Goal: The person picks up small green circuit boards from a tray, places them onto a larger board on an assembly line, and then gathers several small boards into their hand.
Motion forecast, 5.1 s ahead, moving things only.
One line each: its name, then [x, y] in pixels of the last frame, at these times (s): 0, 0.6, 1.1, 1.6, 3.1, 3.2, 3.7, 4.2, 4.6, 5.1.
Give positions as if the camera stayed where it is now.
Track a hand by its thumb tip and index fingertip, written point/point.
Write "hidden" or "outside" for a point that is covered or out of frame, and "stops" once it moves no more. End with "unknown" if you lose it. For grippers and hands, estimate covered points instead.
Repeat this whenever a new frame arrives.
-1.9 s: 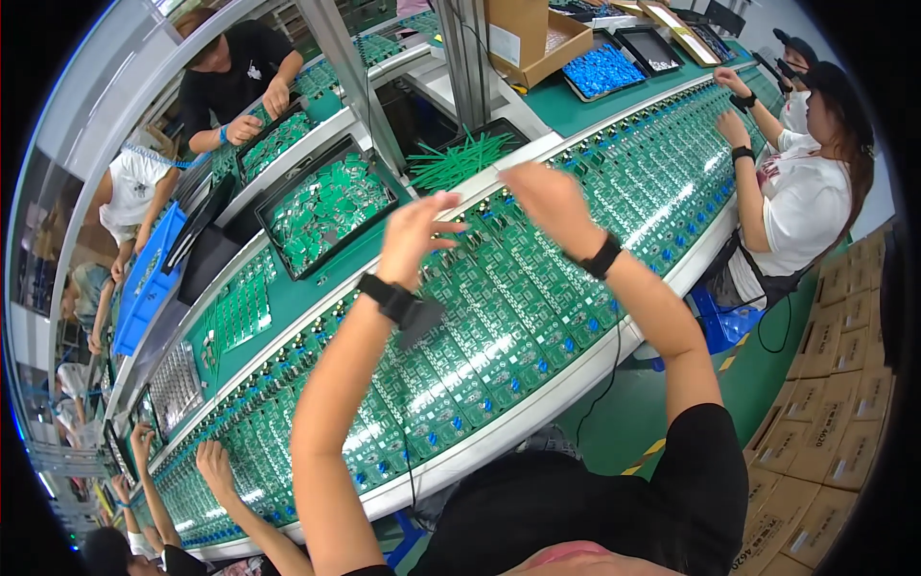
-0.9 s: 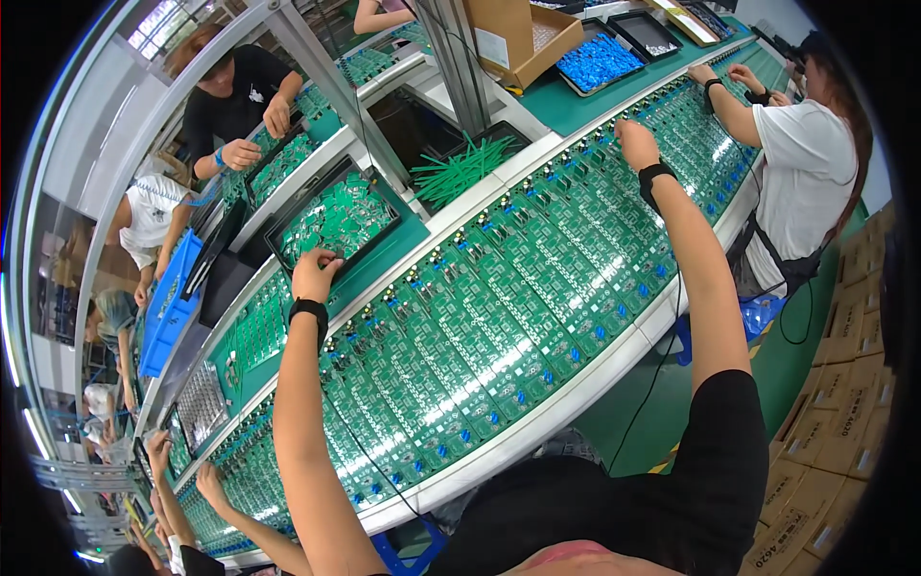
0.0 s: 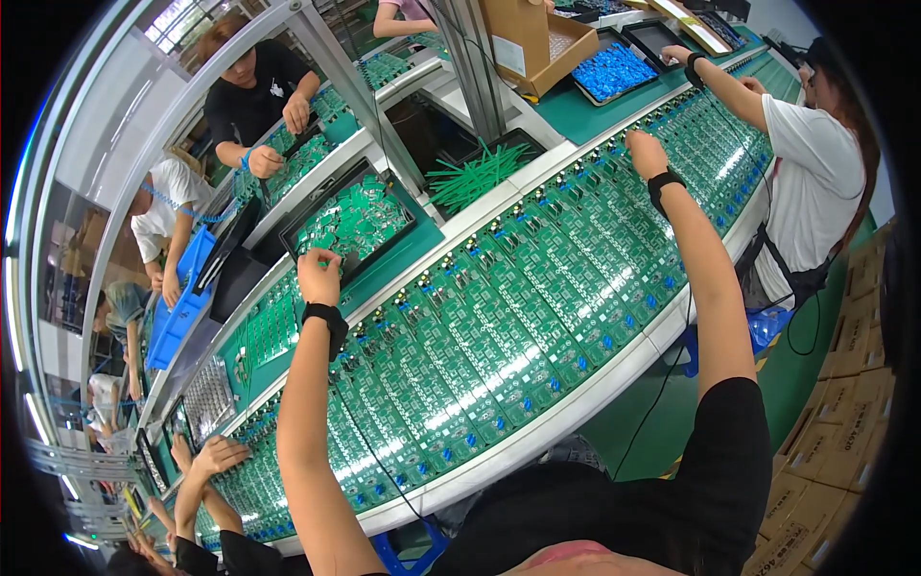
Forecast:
small green circuit board: [322, 264] [448, 313] [444, 321] [459, 297] hidden hidden hidden hidden hidden hidden
small green circuit board: hidden hidden hidden hidden hidden hidden hidden [362, 230] [440, 262] [532, 190]
left hand: [332, 257]/[328, 255] [438, 320]/[441, 310] [441, 322]/[444, 315] [455, 295]/[456, 294] [370, 250]/[359, 249] [369, 250]/[360, 249] [364, 244]/[356, 247] [360, 232]/[357, 228] [426, 262]/[428, 255] [431, 280]/[436, 269]
right hand: [636, 145]/[632, 143] [632, 145]/[631, 143] [560, 186]/[559, 172] [474, 304]/[459, 280] [631, 152]/[628, 149] [630, 152]/[627, 149] [630, 152]/[629, 150] [626, 150]/[628, 144] [463, 258]/[456, 236] [537, 197]/[531, 188]

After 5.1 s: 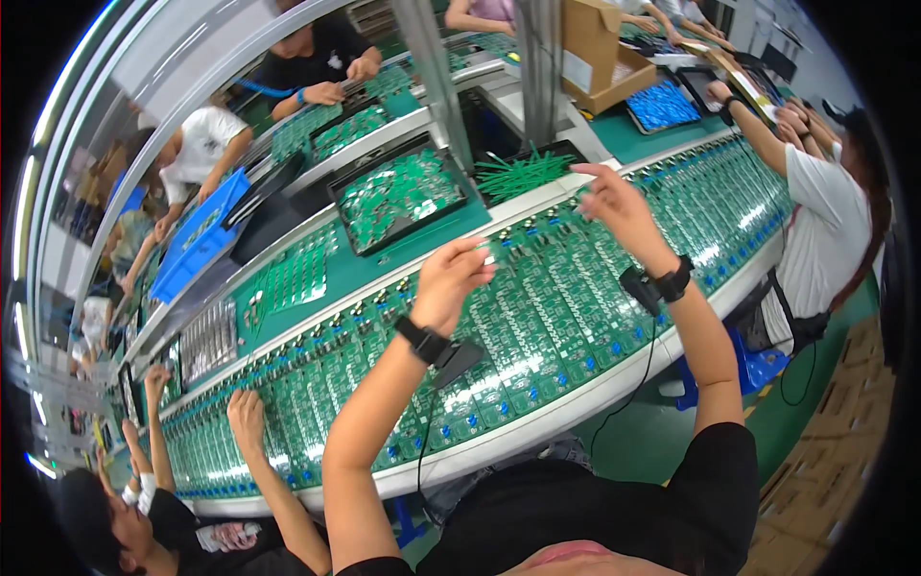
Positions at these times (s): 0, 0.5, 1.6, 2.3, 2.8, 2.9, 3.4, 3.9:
small green circuit board: [584, 192] [691, 181] hidden hidden hidden hidden hidden hidden
small green circuit board: [488, 255] [435, 312] [435, 381] [454, 321] [543, 236] [585, 197] hidden hidden
left hand: [478, 253]/[483, 245] [431, 314]/[436, 303] [427, 378]/[435, 371] [453, 325]/[446, 316] [519, 257]/[515, 226] [474, 225]/[458, 188] [395, 232]/[390, 222] [392, 228]/[384, 221]
right hand: [588, 199]/[583, 190] [691, 184]/[692, 181] [675, 173]/[672, 170] [578, 195]/[574, 193] [562, 226]/[550, 225] [600, 195]/[594, 189] [674, 185]/[671, 178] [678, 183]/[673, 176]

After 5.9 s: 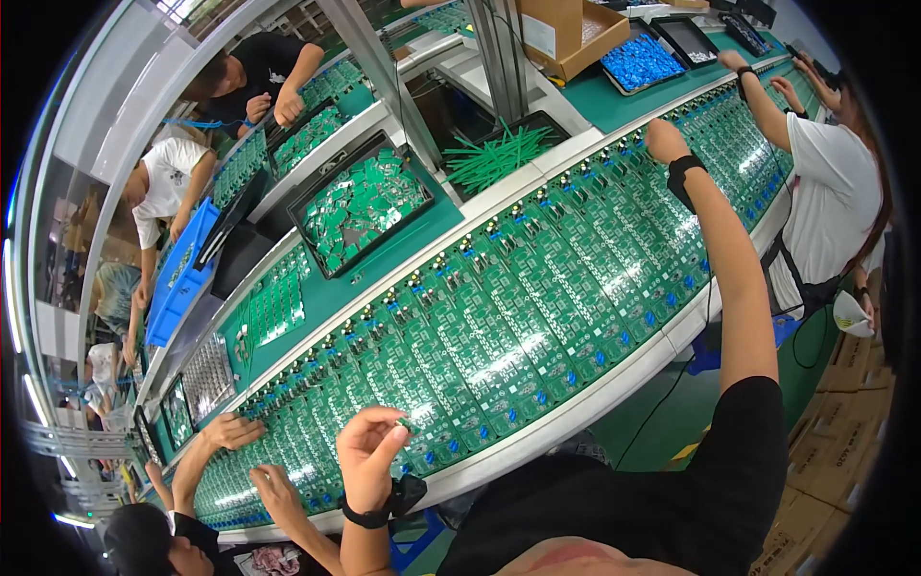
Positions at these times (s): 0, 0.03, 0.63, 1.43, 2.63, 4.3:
small green circuit board: [404, 423] [405, 428] [413, 450] [421, 452] [431, 450] [447, 444]
left hand: [407, 428]/[403, 413] [407, 432]/[402, 418] [408, 455]/[403, 445] [415, 455]/[411, 445] [424, 454]/[422, 445] [438, 447]/[436, 438]

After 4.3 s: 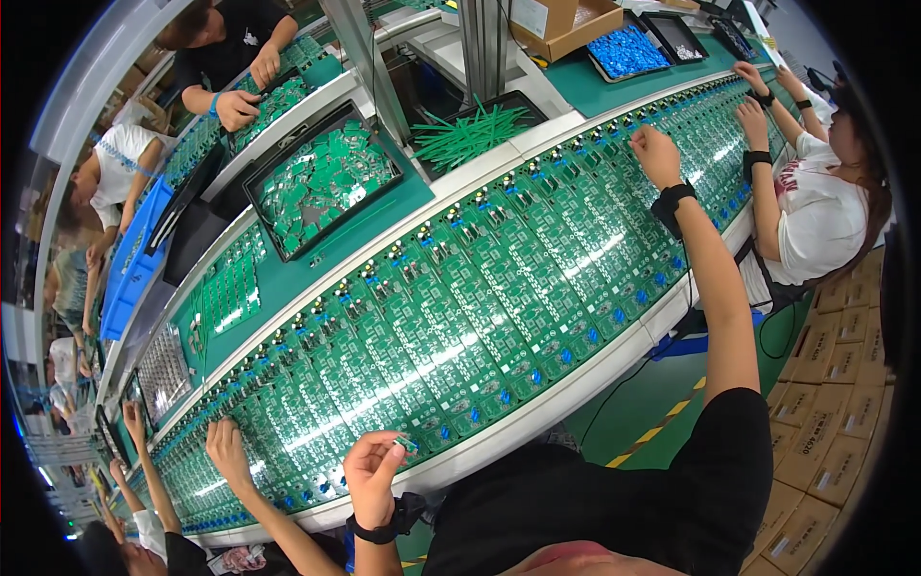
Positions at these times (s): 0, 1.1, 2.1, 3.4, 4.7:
right hand: [633, 142]/[638, 139] [630, 133]/[631, 131] [631, 142]/[620, 136] [617, 134]/[612, 121] [575, 143]/[576, 143]

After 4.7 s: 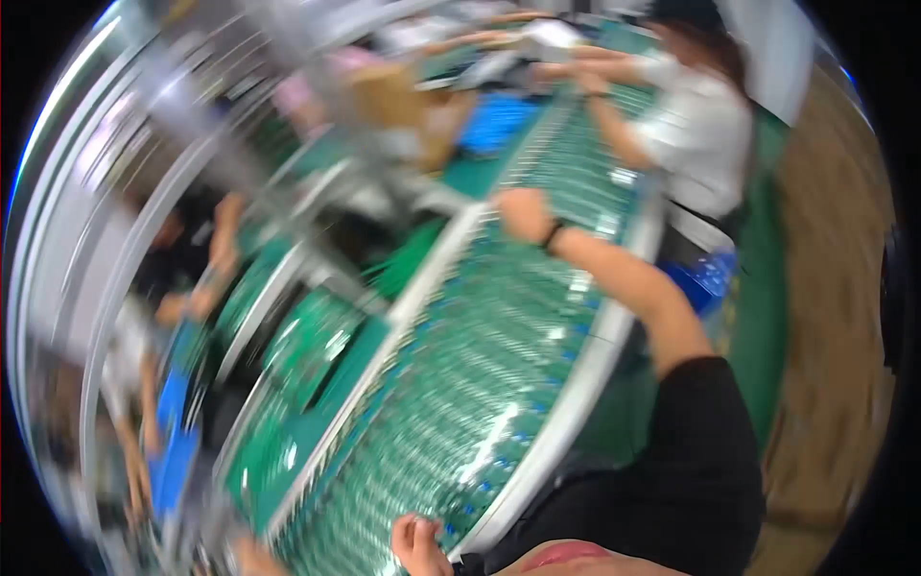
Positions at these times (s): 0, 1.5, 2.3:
small green circuit board: hidden [435, 454] [540, 218]
left hand: [420, 522]/[413, 513] [439, 465]/[432, 451] [459, 470]/[464, 463]
right hand: [503, 213]/[504, 213] [452, 466]/[430, 451] [543, 219]/[539, 211]

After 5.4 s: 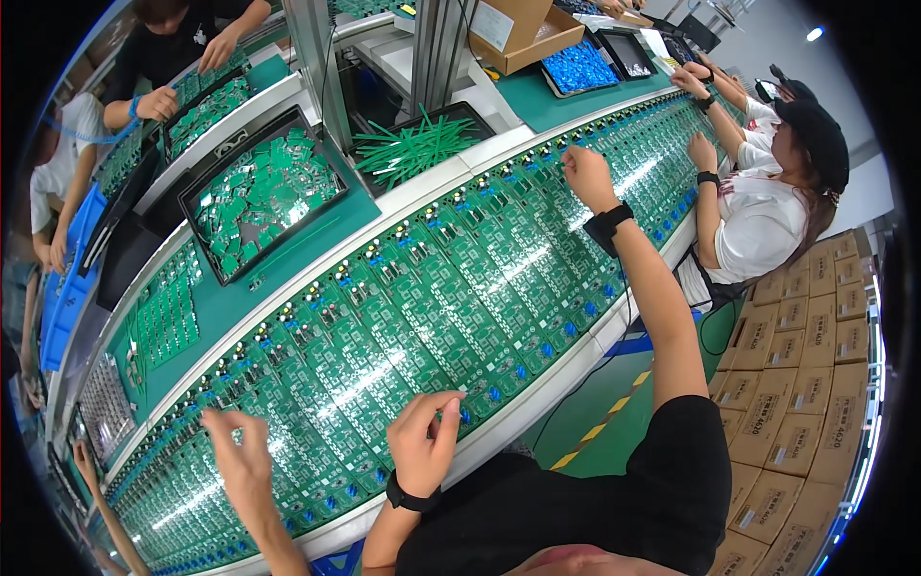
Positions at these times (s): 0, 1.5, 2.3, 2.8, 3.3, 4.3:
right hand: [567, 165]/[567, 159] [561, 168]/[554, 157] [560, 169]/[553, 157] [558, 168]/[551, 157] [470, 367]/[454, 348] [322, 215]/[314, 202]

